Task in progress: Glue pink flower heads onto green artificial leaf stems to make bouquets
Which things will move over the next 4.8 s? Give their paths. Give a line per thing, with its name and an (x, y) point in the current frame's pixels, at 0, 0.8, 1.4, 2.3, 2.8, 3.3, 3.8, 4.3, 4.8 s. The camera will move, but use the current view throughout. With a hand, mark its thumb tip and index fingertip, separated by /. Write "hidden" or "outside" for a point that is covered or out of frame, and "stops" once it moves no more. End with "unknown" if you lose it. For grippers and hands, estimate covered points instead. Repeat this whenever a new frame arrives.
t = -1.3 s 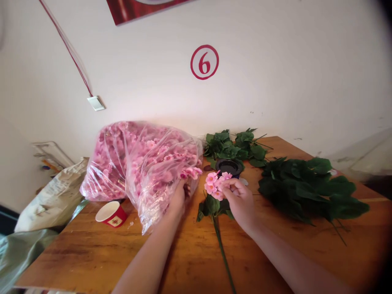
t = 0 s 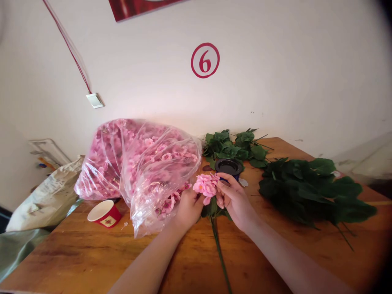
bunch of pink flower heads: (206, 186) (208, 198) (209, 195) (203, 185) (199, 192) (200, 191) (209, 180) (198, 191) (200, 192)
right hand: (219, 183)/(218, 177) (201, 212)/(198, 197) (203, 209)/(212, 175) (204, 190)/(201, 186) (206, 197)/(201, 198) (204, 194)/(201, 192) (213, 178)/(213, 187) (199, 193)/(202, 196) (208, 179)/(205, 175)

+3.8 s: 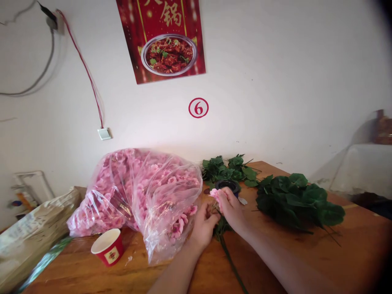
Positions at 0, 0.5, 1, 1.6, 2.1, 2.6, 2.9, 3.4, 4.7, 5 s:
bunch of pink flower heads: (216, 195) (207, 207) (210, 208) (208, 211) (210, 213) (209, 210) (209, 211) (208, 215) stops
left hand: (219, 214)/(218, 208) (217, 215)/(219, 215) (219, 211)/(217, 219) (220, 216)/(219, 213) (216, 213)/(219, 216) unknown
right hand: (220, 192)/(220, 201) (209, 208)/(212, 210) (216, 193)/(212, 191) (212, 209)/(208, 200) (214, 206)/(213, 209) (214, 198)/(210, 197) (211, 206)/(209, 203) (210, 208)/(211, 212) (212, 211)/(206, 210) (215, 212)/(211, 216)

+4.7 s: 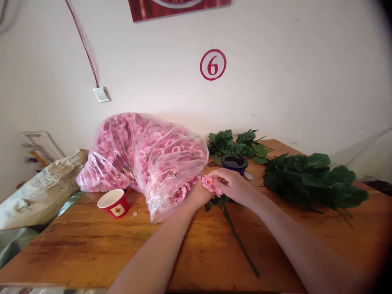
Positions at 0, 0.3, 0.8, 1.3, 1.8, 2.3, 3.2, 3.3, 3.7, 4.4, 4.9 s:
left hand: (219, 188)/(220, 190) (220, 192)/(217, 192) (221, 189)/(218, 192) (221, 191)/(218, 192) (220, 188)/(214, 192) (219, 190)/(216, 192) (217, 186)/(214, 191) (216, 185)/(214, 191) (213, 184)/(211, 188) (212, 181)/(210, 187) (214, 187)/(212, 191)
right hand: (216, 182)/(210, 180) (219, 183)/(214, 187) (221, 189)/(215, 195) (224, 185)/(218, 181) (219, 185)/(215, 186) (219, 184)/(217, 191) (210, 187)/(216, 177) (211, 185)/(215, 178) (212, 184)/(213, 191) (208, 182)/(212, 188) (211, 185)/(213, 185)

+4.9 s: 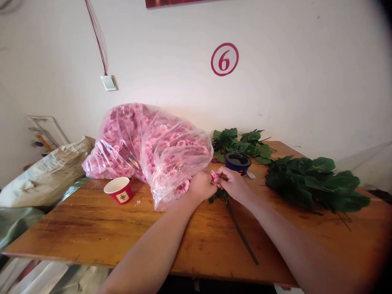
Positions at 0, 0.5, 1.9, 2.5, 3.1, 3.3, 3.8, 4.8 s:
green artificial leaf stem: (227, 202) (227, 202) hidden (221, 188) (236, 209) (230, 210) (228, 208) (232, 206)
bunch of pink flower heads: (216, 178) (213, 178) (247, 154) (254, 151) (253, 152) (247, 152) (231, 150) (234, 149)
right hand: (215, 179)/(216, 180) (212, 185)/(217, 186) (249, 152)/(254, 158) (256, 148)/(259, 155) (257, 148)/(259, 158) (249, 148)/(253, 157) (235, 148)/(235, 154) (237, 146)/(237, 153)

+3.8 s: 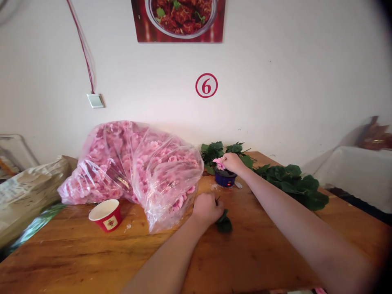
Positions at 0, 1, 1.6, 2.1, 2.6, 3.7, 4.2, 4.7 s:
green artificial leaf stem: (223, 221) (226, 218) (226, 218) (226, 219) (227, 216) (228, 215) stops
bunch of pink flower heads: (220, 163) (222, 162) (222, 160) (227, 165) (232, 179) (231, 181) (230, 183) (239, 187)
right hand: (223, 161)/(223, 166) (225, 159)/(225, 166) (226, 158)/(226, 164) (230, 162)/(233, 168) (234, 179)/(237, 181) (232, 177)/(234, 184) (230, 180)/(232, 186) (238, 194)/(232, 185)

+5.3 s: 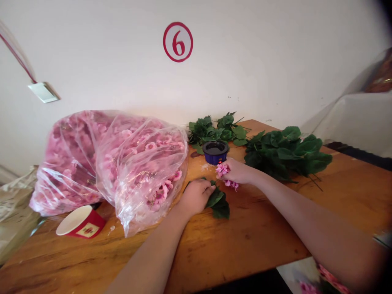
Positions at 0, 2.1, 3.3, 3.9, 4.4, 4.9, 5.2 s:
bunch of pink flower heads: (226, 175) (211, 168) (207, 176) (202, 179) (203, 177) (203, 180) (201, 180)
left hand: (215, 187)/(211, 197) (205, 172)/(204, 170) (212, 185)/(211, 182) (208, 184)/(209, 184) (206, 184)/(203, 186) stops
right hand: (219, 180)/(222, 181) (208, 194)/(205, 148) (203, 176)/(207, 176) (201, 181)/(207, 184) (202, 179)/(200, 176) (201, 181)/(199, 186) (203, 190)/(197, 184)

